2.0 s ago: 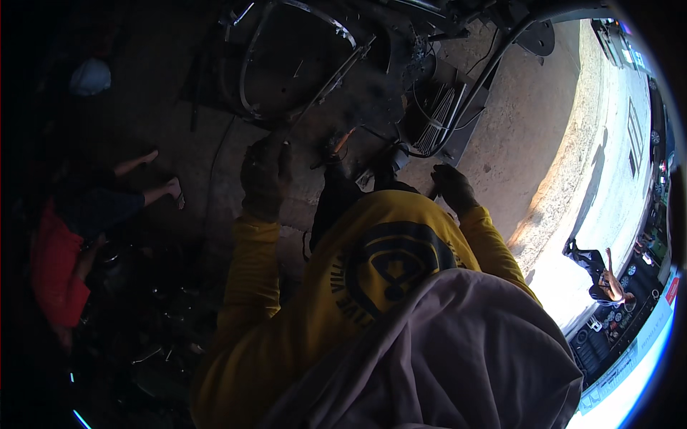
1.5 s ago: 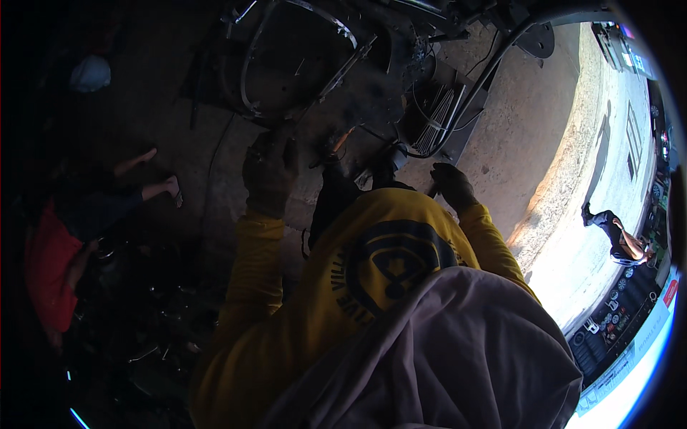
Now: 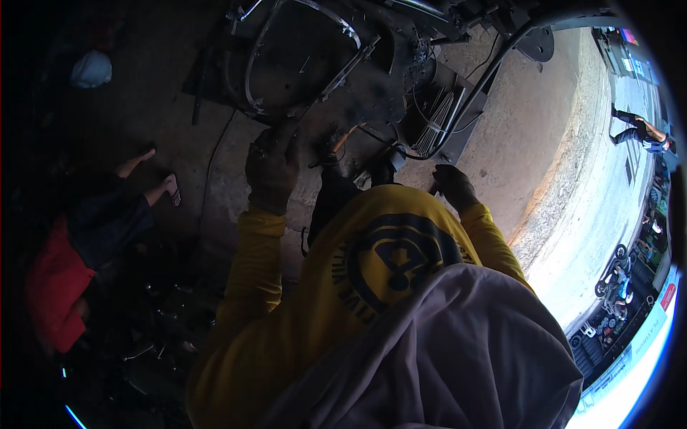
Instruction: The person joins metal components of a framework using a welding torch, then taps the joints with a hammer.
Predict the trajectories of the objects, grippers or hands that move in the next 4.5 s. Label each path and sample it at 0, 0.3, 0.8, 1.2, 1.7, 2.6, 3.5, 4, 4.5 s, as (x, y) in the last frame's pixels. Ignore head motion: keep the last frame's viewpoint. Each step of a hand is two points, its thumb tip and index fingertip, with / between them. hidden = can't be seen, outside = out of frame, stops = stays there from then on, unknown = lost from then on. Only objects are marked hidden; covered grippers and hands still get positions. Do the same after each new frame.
thin metal rod: (335, 79) (336, 79) (337, 80) (338, 80) (337, 81) (401, 124) (417, 120) hidden hidden
left hand: (293, 135)/(297, 118) (293, 135)/(297, 118) (296, 136)/(298, 117) (296, 136)/(300, 115) (296, 135)/(299, 116) (333, 156)/(341, 137) (335, 85)/(337, 84) (346, 89)/(350, 72) (352, 73)/(350, 58)
right hand: (436, 185)/(433, 171) (437, 186)/(432, 171) (437, 186)/(432, 170) (437, 186)/(432, 170) (435, 176)/(435, 167) (415, 164)/(410, 155) (406, 136)/(406, 137) (416, 107)/(422, 109) (518, 90)/(519, 77)

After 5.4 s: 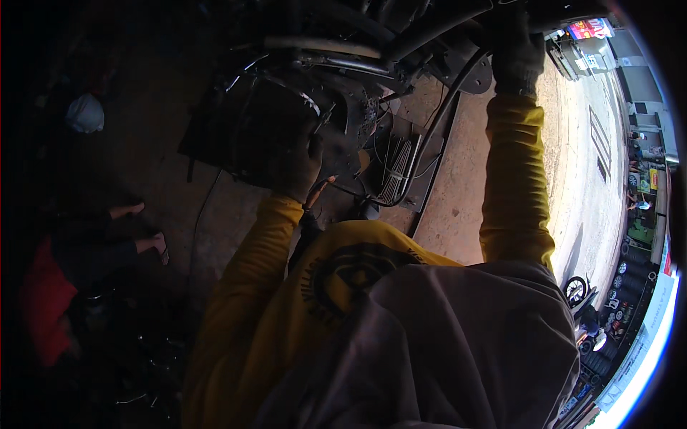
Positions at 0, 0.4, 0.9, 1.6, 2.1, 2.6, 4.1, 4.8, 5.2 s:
welding torch (electrode holder) with cable: (507, 15) (478, 101) (384, 148) (375, 153) (374, 152) (372, 151) (440, 173) (455, 188) (445, 180)
thin metal rod: hidden hidden hidden hidden hidden hidden hidden (376, 161) (330, 157)
left hand: (317, 135)/(313, 121) (314, 137)/(310, 126) (312, 139)/(308, 127) (319, 135)/(318, 127) (321, 129)/(319, 122) (316, 133)/(318, 123) (369, 206)/(368, 203) (376, 186)/(371, 184) (320, 216)/(322, 203)
right hand: (508, 12)/(512, 4) (465, 140)/(460, 120) (383, 189)/(390, 160) (369, 190)/(379, 166) (369, 188)/(378, 165) (366, 190)/(376, 161) (421, 201)/(429, 193) (441, 216)/(446, 208) (433, 209)/(441, 194)

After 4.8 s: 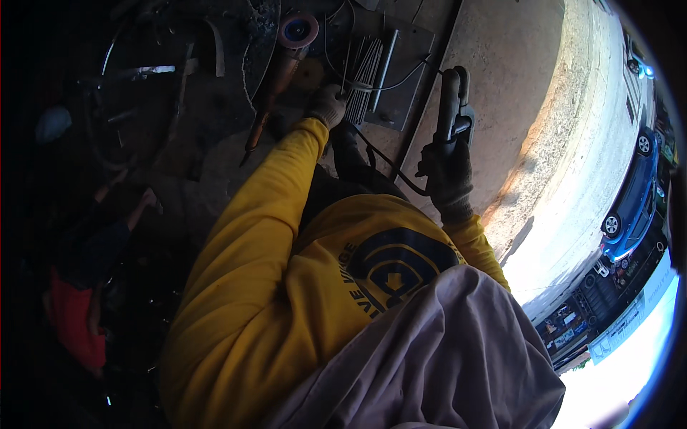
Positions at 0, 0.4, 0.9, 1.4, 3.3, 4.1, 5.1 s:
welding torch (electrode holder) with cable: (452, 113) (434, 102) (400, 91) (413, 97) (435, 102) (442, 105) (441, 108)
thin metal rod: (346, 66) (212, 113) (200, 10) (196, 14) (147, 124) (164, 96) (160, 99)
left hand: (347, 98)/(341, 96) (221, 198)/(217, 181) (186, 83)/(178, 76) (180, 65)/(170, 62) (158, 204)/(130, 174) (160, 179)/(144, 153) (155, 188)/(138, 162)
right hand: (428, 153)/(437, 140) (412, 146)/(428, 121) (376, 149)/(392, 124) (383, 156)/(397, 134) (404, 166)/(415, 139) (408, 170)/(423, 145) (405, 175)/(421, 146)

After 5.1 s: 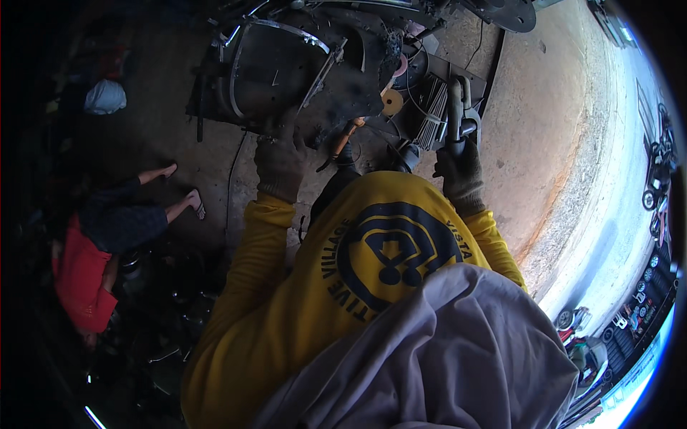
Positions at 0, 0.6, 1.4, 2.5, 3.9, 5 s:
thin metal rod: (319, 79) (323, 78) (333, 61) (370, 34) (359, 35) (324, 80)
left hand: (294, 127)/(292, 107) (299, 132)/(299, 108) (310, 105)/(307, 91) (336, 63)/(331, 58) (339, 65)/(327, 61) (297, 124)/(294, 110)

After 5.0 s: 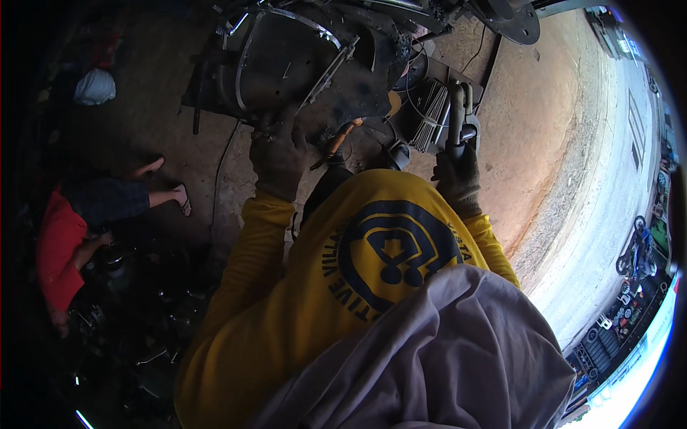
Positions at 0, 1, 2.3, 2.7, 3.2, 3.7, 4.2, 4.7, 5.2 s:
welding torch (electrode holder) with cable: (459, 119) (457, 120) (458, 125) (459, 137) (461, 136) (460, 132) (466, 129) stops
thin metal rod: (327, 75) (329, 73) (332, 68) (346, 63) (347, 60) (345, 61) (346, 47) (323, 61) (355, 79)
left hand: (297, 118)/(294, 104) (297, 120)/(298, 101) (317, 95)/(312, 75) (334, 88)/(331, 75) (334, 87)/(332, 75) (341, 79)/(340, 59) (345, 57)/(334, 50) (332, 75)/(322, 71) (350, 91)/(342, 82)
right hand: (441, 153)/(450, 143) (437, 155)/(447, 145) (435, 157)/(448, 148) (432, 170)/(442, 163) (443, 165)/(442, 158) (446, 161)/(440, 156) (443, 159)/(456, 146) stops

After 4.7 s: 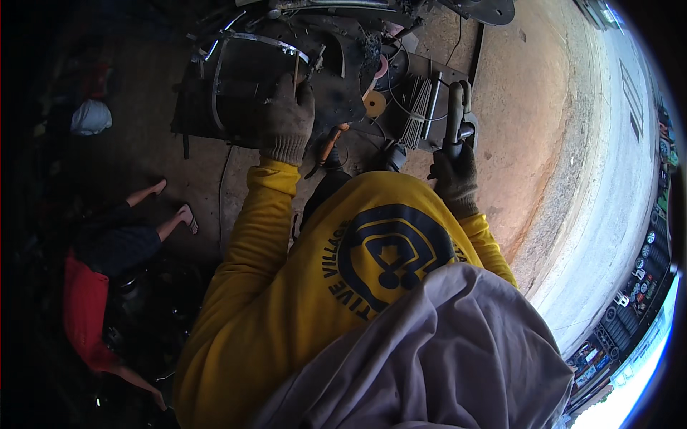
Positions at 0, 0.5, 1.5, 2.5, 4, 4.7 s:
thin metal rod: (296, 73) (332, 87) (311, 68) (307, 80) stops
left hand: (307, 86)/(297, 83) (329, 100)/(320, 92) (309, 91)/(302, 67) (284, 122)/(288, 100) stops

